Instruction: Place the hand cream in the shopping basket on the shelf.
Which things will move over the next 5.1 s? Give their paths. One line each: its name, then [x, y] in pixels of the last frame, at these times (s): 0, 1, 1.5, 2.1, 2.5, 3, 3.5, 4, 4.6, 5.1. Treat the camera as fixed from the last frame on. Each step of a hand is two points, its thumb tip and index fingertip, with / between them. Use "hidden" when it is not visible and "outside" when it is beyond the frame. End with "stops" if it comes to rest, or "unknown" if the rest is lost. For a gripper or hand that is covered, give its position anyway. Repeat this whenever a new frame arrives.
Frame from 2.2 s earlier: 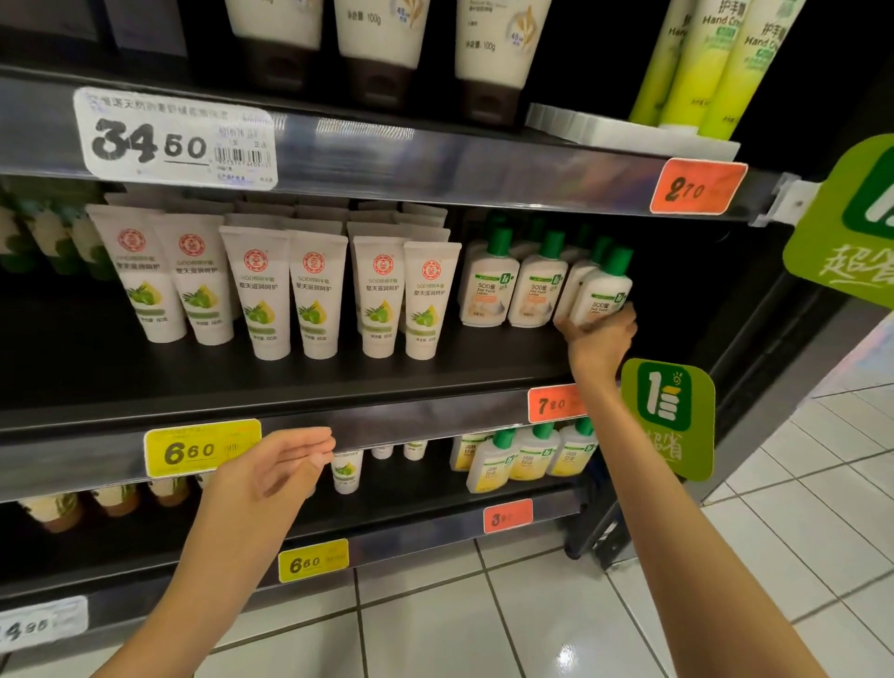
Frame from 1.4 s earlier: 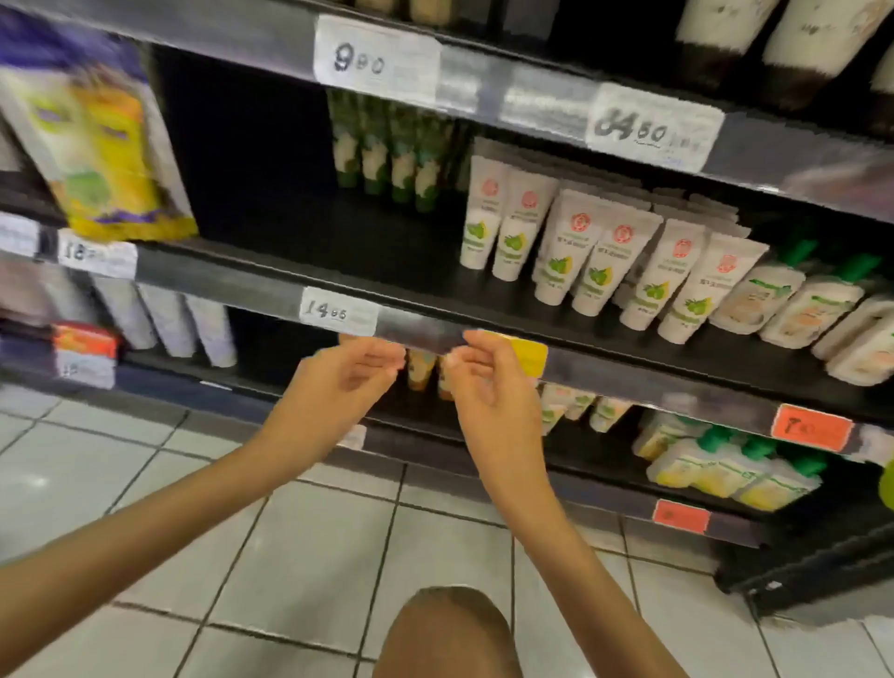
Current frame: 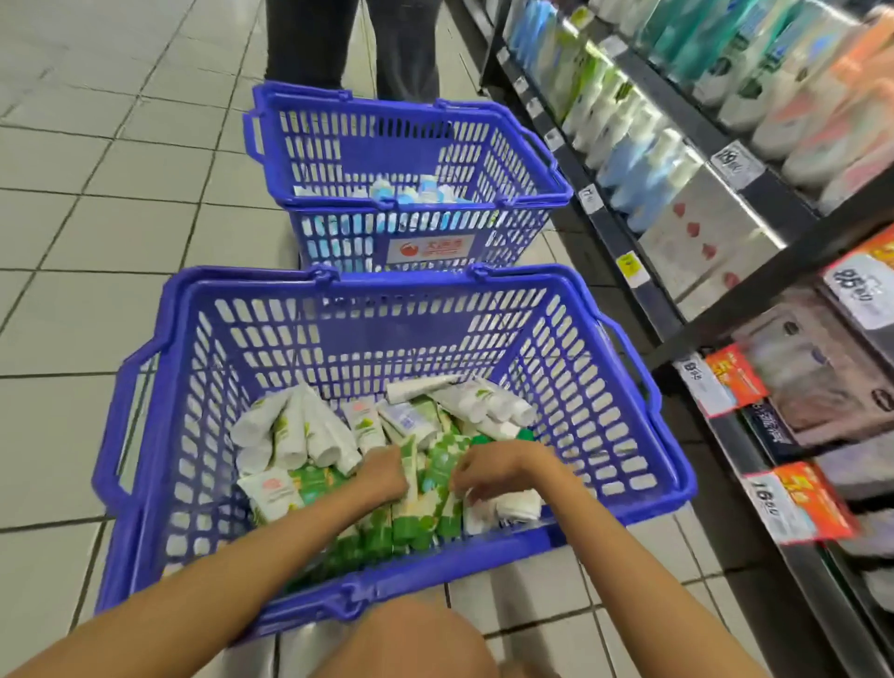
green patterned hand cream tube: [408, 496] [460, 419] outside hidden outside outside outside outside outside outside
green patterned hand cream tube: [448, 489] [501, 411] outside hidden hidden outside outside outside outside outside
left hand: [398, 475]/[392, 470] [458, 406]/[482, 414] outside outside outside outside outside outside outside outside
right hand: [453, 490]/[453, 496] [502, 383]/[482, 391] outside unknown

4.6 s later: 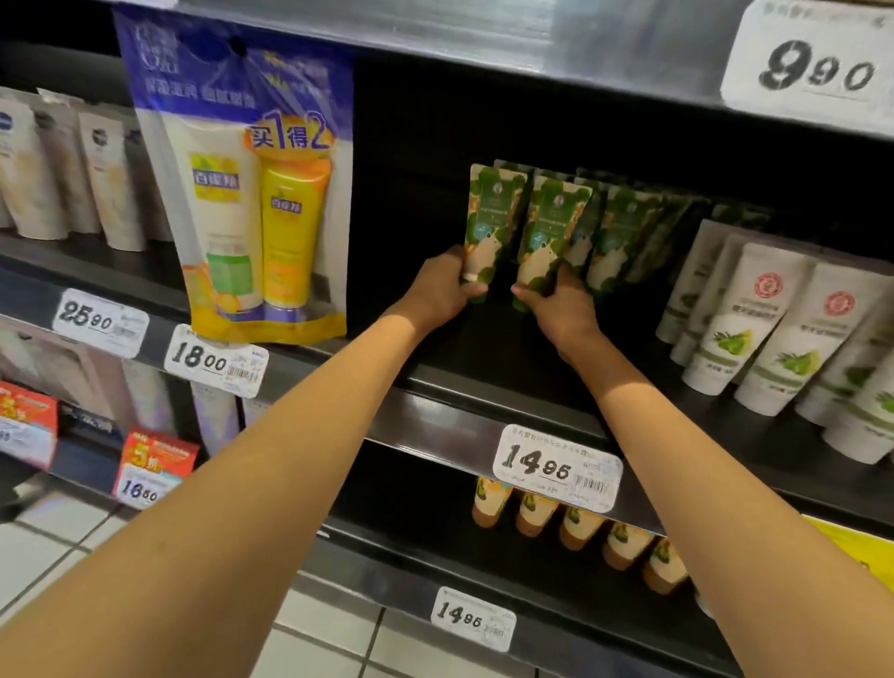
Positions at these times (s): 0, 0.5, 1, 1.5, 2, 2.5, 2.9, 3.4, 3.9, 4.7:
left hand: [484, 281]/[474, 253] [492, 272]/[478, 246] [492, 269]/[476, 249] [454, 302]/[442, 280] unknown
right hand: [512, 281]/[541, 256] [517, 271]/[546, 257] [512, 275]/[543, 261] [515, 293]/[545, 299] outside unknown

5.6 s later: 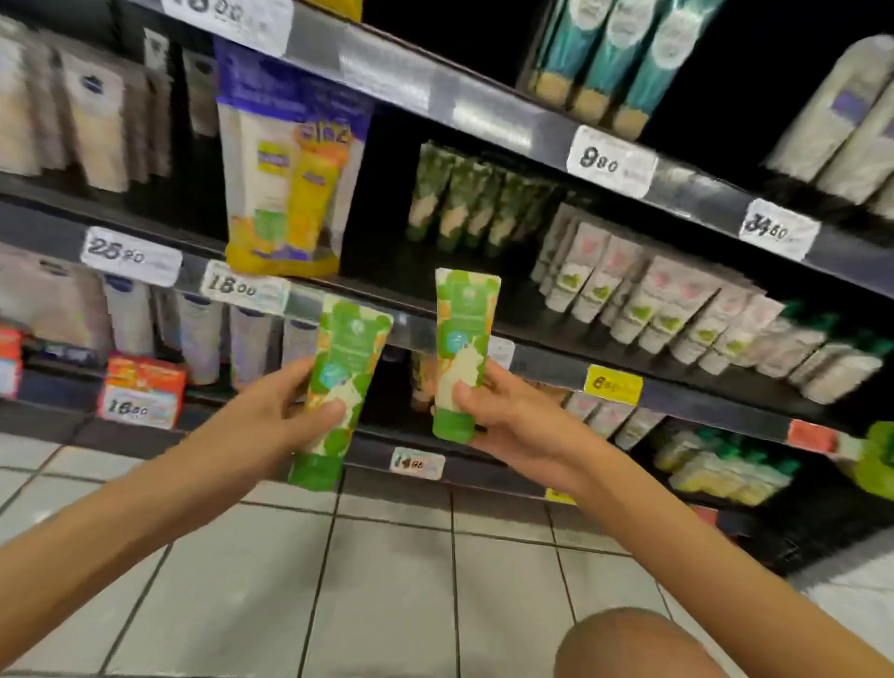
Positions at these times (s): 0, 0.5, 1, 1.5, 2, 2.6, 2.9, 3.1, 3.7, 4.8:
green patterned hand cream tube: [337, 391] [464, 272] [477, 230] [491, 219] [492, 216] [494, 212] [498, 215] stops
green patterned hand cream tube: [461, 355] [542, 263] [519, 231] [522, 229] [524, 227] [525, 225] [526, 225] [528, 232] stops
left hand: [354, 407]/[363, 375] [466, 289]/[469, 260] [477, 247]/[467, 235] [488, 247]/[474, 232] [486, 243]/[473, 230] [489, 238]/[474, 226] [490, 239]/[473, 234] [487, 254]/[471, 242] outside outside
right hand: [444, 390]/[431, 361] [519, 290]/[512, 270] [502, 253]/[515, 237] [503, 257]/[521, 245] [505, 252]/[520, 242] [507, 249]/[526, 239] [502, 251]/[521, 247] [507, 260]/[524, 259] [3, 551]/outside outside

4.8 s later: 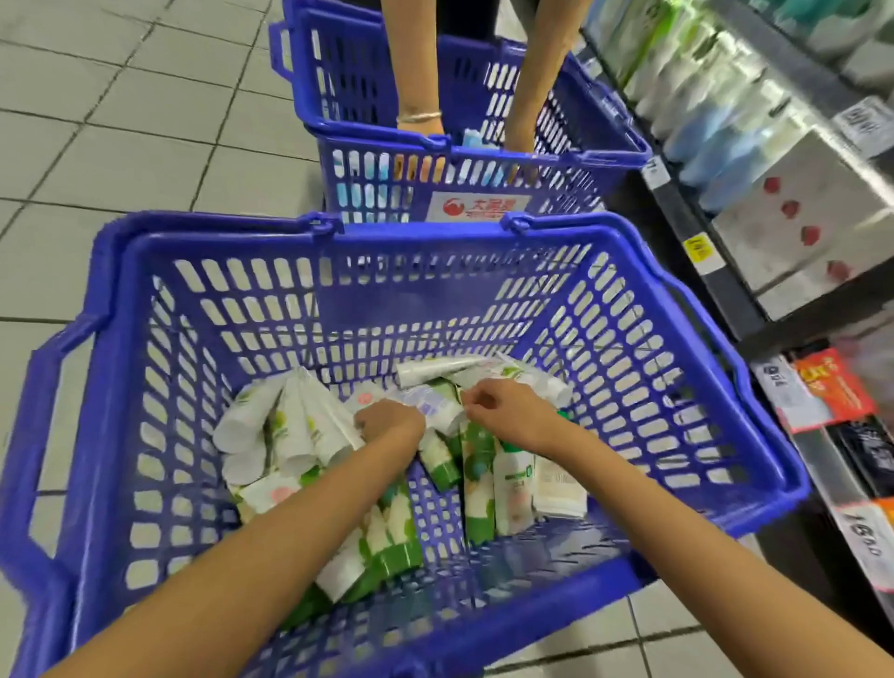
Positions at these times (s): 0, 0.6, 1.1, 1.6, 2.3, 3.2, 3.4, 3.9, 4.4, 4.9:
white hand cream tube with red logo: [369, 405] [300, 359] [195, 321] [684, 396] hidden hidden hidden hidden hidden hidden
white hand cream tube with red logo: hidden [340, 455] [309, 433] [790, 512] hidden hidden hidden hidden hidden hidden
left hand: [398, 405]/[376, 409] [336, 383]/[337, 374] [256, 349]/[273, 335] [633, 401]/[673, 392] unknown
right hand: [466, 401]/[464, 403] [418, 413]/[412, 416] [307, 451]/[331, 442] [689, 488]/[641, 451] unknown

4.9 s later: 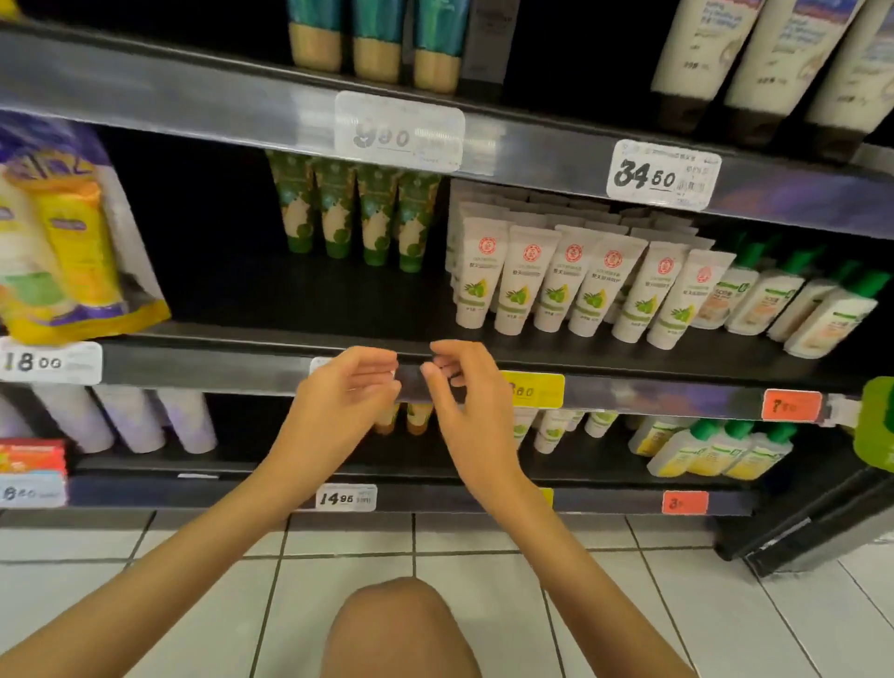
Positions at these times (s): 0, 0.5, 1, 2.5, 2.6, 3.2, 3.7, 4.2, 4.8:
white hand cream tube with red logo: hidden hidden hidden hidden hidden hidden hidden [161, 398] [515, 360]
white hand cream tube with red logo: hidden hidden hidden hidden hidden hidden outside [287, 377] [620, 391]
left hand: [404, 379]/[405, 348] outside unknown
right hand: [426, 363]/[429, 344] outside unknown

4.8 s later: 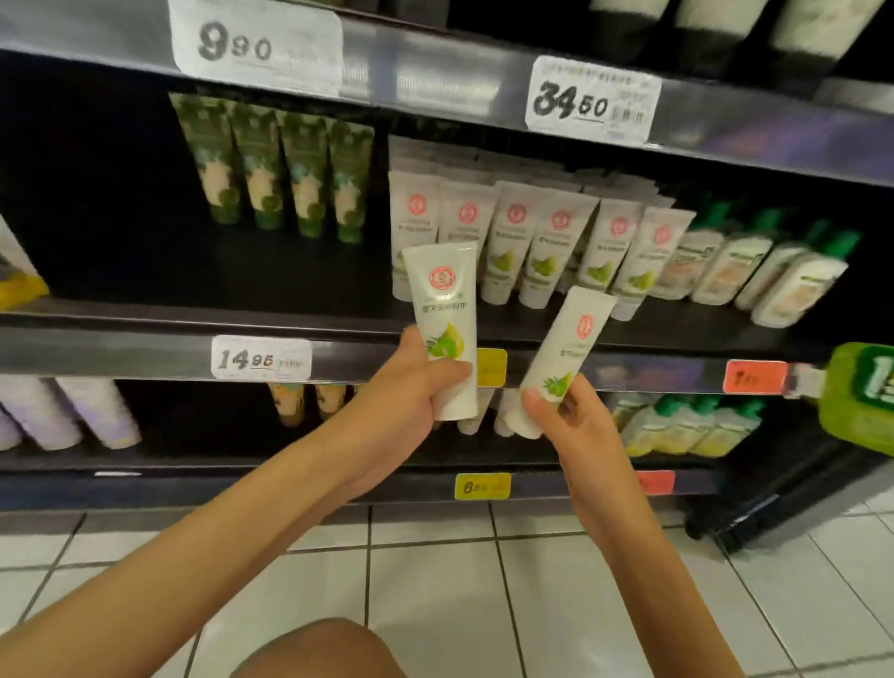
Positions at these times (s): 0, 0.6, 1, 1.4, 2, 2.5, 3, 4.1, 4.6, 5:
white hand cream tube with red logo: [446, 330] [387, 246] [402, 258] [403, 255] [403, 254] [403, 254] hidden hidden hidden hidden
white hand cream tube with red logo: [562, 362] [481, 269] [474, 267] [460, 262] [459, 260] [459, 260] hidden hidden hidden hidden
left hand: [466, 362]/[464, 317] [402, 278]/[382, 232] [409, 305]/[401, 256] [408, 299]/[395, 261] [376, 302]/[361, 273] outside unknown
right hand: [520, 390]/[524, 360] [450, 299]/[472, 271] [452, 305]/[473, 280] [434, 299]/[470, 279] [437, 311]/[478, 282] [26, 409]/[22, 381] unknown

